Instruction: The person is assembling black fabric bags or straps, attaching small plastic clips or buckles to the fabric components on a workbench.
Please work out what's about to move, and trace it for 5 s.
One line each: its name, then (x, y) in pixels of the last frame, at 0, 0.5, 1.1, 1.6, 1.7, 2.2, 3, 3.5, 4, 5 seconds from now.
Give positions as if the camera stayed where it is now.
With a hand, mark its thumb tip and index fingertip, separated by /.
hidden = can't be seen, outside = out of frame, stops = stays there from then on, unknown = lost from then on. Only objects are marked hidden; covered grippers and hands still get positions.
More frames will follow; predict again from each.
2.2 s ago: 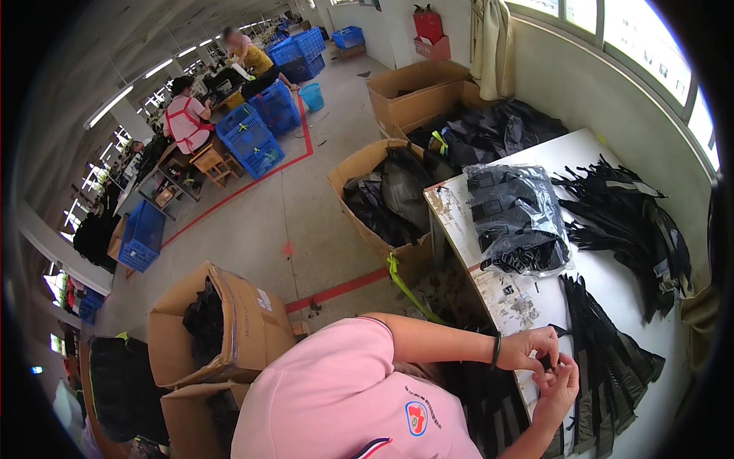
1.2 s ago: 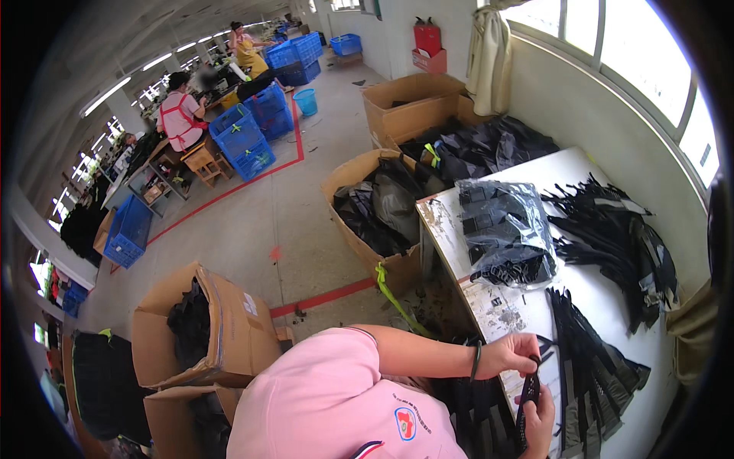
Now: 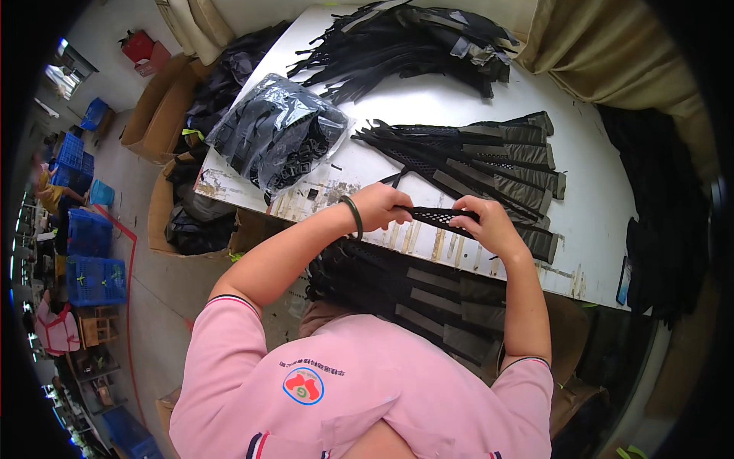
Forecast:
black and olive mesh strap: (464, 221) (451, 231) (453, 237) (456, 251) (457, 253) (464, 259) (467, 257) (465, 262) (441, 280) (445, 257)
small black plastic buckle: hidden hidden hidden (370, 202) (372, 204) (376, 217) (388, 211) (394, 214) (406, 219) (385, 216)
left hand: (407, 217)/(409, 214) (362, 224)/(360, 229) (313, 160)/(304, 151) (367, 202)/(369, 191) (368, 205)/(371, 195) (371, 218)/(376, 207) (380, 226)/(380, 214) (383, 225)/(385, 216) (395, 232)/(399, 224) (372, 225)/(371, 220)
right hand: (457, 223)/(459, 213) (432, 222)/(433, 201) (374, 221)/(374, 217) (377, 214)/(372, 217) (381, 214)/(376, 218) (386, 219)/(381, 225) (390, 217)/(387, 218) (399, 219)/(392, 223) (411, 220)/(403, 227) (389, 227)/(386, 218)

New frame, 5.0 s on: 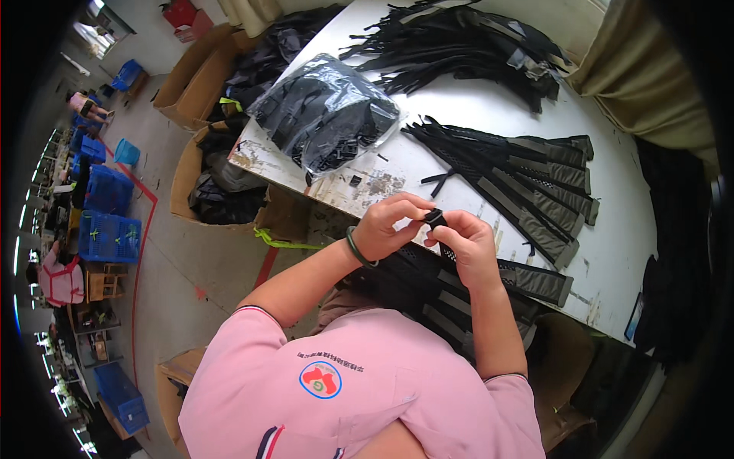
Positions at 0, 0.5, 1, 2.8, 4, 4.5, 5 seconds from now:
black and olive mesh strap: hidden hidden hidden (511, 207) (505, 248) (496, 261) (492, 261)
small black plastic buckle: (435, 218) (436, 222) (439, 225) (446, 246) hidden hidden hidden
left hand: (419, 225)/(421, 220) (427, 211)/(432, 215) (436, 216)/(432, 215) (432, 262)/(433, 256) (420, 216)/(417, 209) (406, 226)/(408, 215) (384, 182)/(382, 177)
right hand: (438, 230)/(435, 221) (437, 241)/(436, 234) (438, 241)/(448, 230) (447, 248)/(449, 239) (469, 237)/(470, 214) (425, 230)/(424, 226) (413, 226)/(413, 222)

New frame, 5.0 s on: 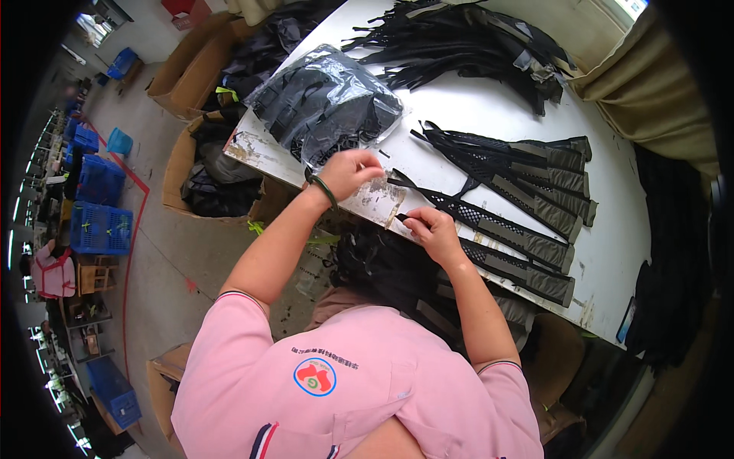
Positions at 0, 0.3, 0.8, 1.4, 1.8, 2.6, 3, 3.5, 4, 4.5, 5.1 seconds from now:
black and olive mesh strap: (487, 258) (488, 257) (498, 268) (499, 266) (498, 268) (501, 258) (502, 260) (475, 292) (473, 300) (466, 296) (466, 296)
black and olive mesh strap: (484, 221) (484, 221) (484, 221) (484, 221) (484, 221) (484, 221) (484, 221) (484, 221) (484, 221) (484, 227) (487, 242)
small black plastic buckle: hidden hidden (413, 220) (422, 221) (421, 224) (440, 223) (445, 225) (401, 255) (417, 253) hidden hidden
left hand: (378, 177)/(376, 171) (350, 149)/(350, 141) (407, 216)/(416, 209) (417, 219)/(429, 211) (417, 218)/(428, 207) (436, 218)/(431, 216) (438, 243)/(440, 231) (403, 264)/(404, 254) (410, 273)/(414, 260) (410, 215)/(416, 192) (408, 220)/(409, 214)
right hand: (407, 222)/(407, 217) (405, 219)/(404, 217) (430, 224)/(426, 224) (427, 230)/(426, 227) (429, 232)/(428, 225) (438, 233)/(451, 224) (452, 223)/(454, 224) (478, 215)/(478, 217) (420, 235)/(418, 242) (472, 224)/(480, 209) (445, 228)/(450, 203)

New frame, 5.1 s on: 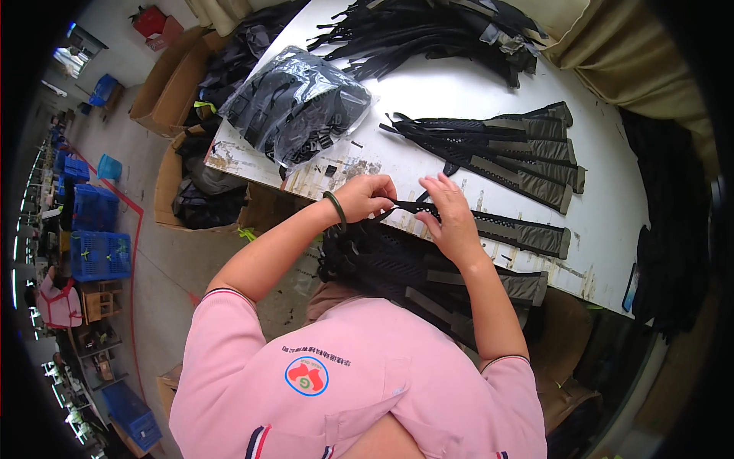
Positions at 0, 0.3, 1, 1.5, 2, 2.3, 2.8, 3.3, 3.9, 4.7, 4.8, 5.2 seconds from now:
black and olive mesh strap: (473, 221) (475, 230) (477, 236) (477, 236) (478, 233) (479, 235) (483, 238) (486, 242) (485, 238) (492, 231) stops
small black plastic buckle: hidden hidden hidden hidden hidden (325, 137) (380, 173) (402, 207) (402, 201) (420, 203) (425, 206) (430, 212)
left hand: (391, 207)/(391, 202) (385, 215)/(388, 202) (383, 212)/(378, 206) (391, 214)/(392, 206) (385, 199)/(386, 197) (330, 147)/(326, 136) (370, 166)/(374, 165) (395, 193)/(401, 197) (397, 191)/(405, 194) (419, 193)/(413, 195) (420, 197)/(414, 197) (427, 225)/(426, 211)
right hand: (427, 211)/(429, 186) (409, 214)/(408, 208) (410, 222)/(412, 221) (406, 215)/(410, 221) (395, 206)/(394, 198) (396, 209)/(396, 205) (406, 205)/(404, 205) (411, 217)/(407, 218) (412, 210)/(413, 205) (422, 218)/(431, 206) (425, 216)/(437, 206) (432, 210)/(447, 200)

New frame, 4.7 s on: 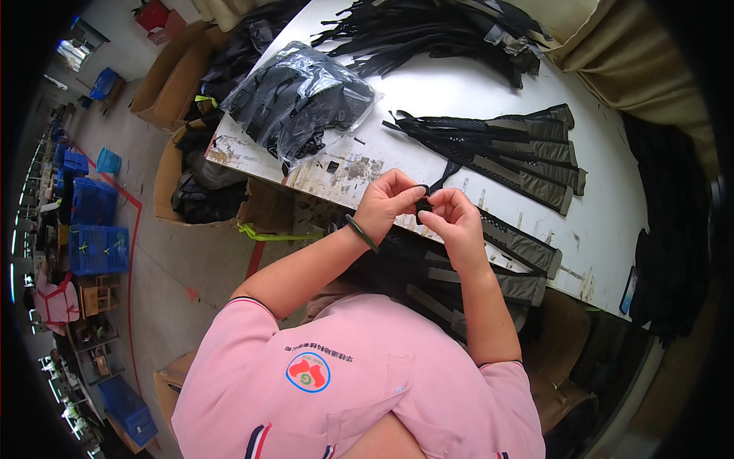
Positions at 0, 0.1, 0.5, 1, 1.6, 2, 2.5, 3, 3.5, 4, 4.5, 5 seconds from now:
black and olive mesh strap: (493, 229) (494, 229) (494, 229) (475, 244) (464, 267) (464, 267) (464, 267) hidden hidden hidden hidden hidden
black and olive mesh strap: hidden hidden hidden hidden (474, 195) (477, 210) (478, 225) (482, 224) (488, 228) (490, 231) (492, 227) (494, 222)
small black plastic buckle: (422, 201) (427, 203) (433, 209) (420, 241) hidden hidden hidden hidden hidden hidden hidden hidden
small black plastic buckle: hidden hidden hidden hidden hidden hidden hidden (334, 113) (370, 134) (411, 189) (410, 193) (418, 189)
left hand: (421, 191)/(415, 192) (422, 195)/(416, 195) (428, 223)/(428, 209) (415, 260)/(418, 240) (427, 216)/(431, 198) (419, 189)/(416, 176) (392, 203)/(393, 203) (340, 123)/(335, 114) (366, 131)/(366, 131) (399, 179)/(408, 186) (403, 183)/(407, 187) (417, 179)/(415, 184)
right hand: (424, 215)/(433, 204) (427, 214)/(439, 204) (434, 208)/(449, 198) (468, 186)/(462, 191) (468, 201)/(491, 175) (494, 217)/(494, 210) (503, 223)/(505, 207) (406, 203)/(406, 198) (413, 192)/(410, 190) (422, 198)/(415, 195) (420, 203)/(421, 200) (426, 201)/(427, 195)

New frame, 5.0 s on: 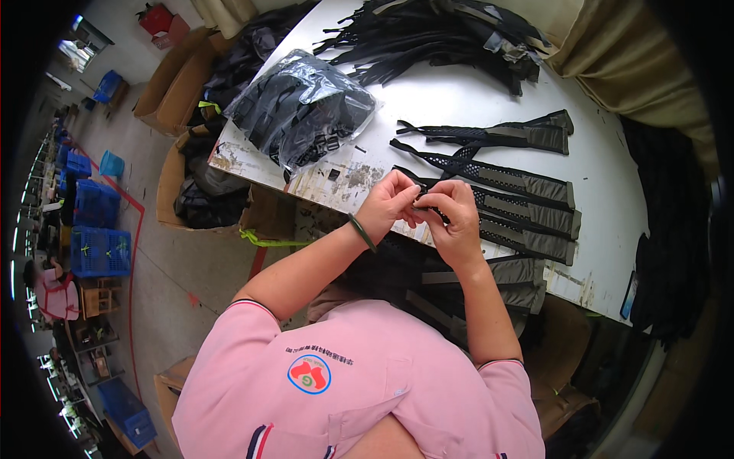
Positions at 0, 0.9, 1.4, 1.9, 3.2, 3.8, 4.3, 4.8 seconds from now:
black and olive mesh strap: (493, 229) (496, 229) (470, 256) (464, 281) hidden hidden hidden hidden
black and olive mesh strap: (490, 202) (490, 202) (490, 202) (492, 203) (488, 246) (490, 253) (491, 250) (495, 244)
small black plastic buckle: (417, 197) (427, 213) (400, 231) hidden hidden hidden hidden hidden
left hand: (416, 187)/(414, 192) (428, 221)/(425, 208) (402, 249)/(401, 234) (409, 193)/(414, 171) (336, 150)/(326, 135) (396, 195)/(406, 196) (403, 196)/(410, 200) (407, 190)/(412, 195)
right hand: (425, 209)/(425, 203) (440, 204)/(447, 199) (468, 226)/(471, 232) (438, 192)/(441, 179) (406, 207)/(407, 206) (419, 207)/(413, 205) (418, 213)/(418, 206) (429, 210)/(427, 204)

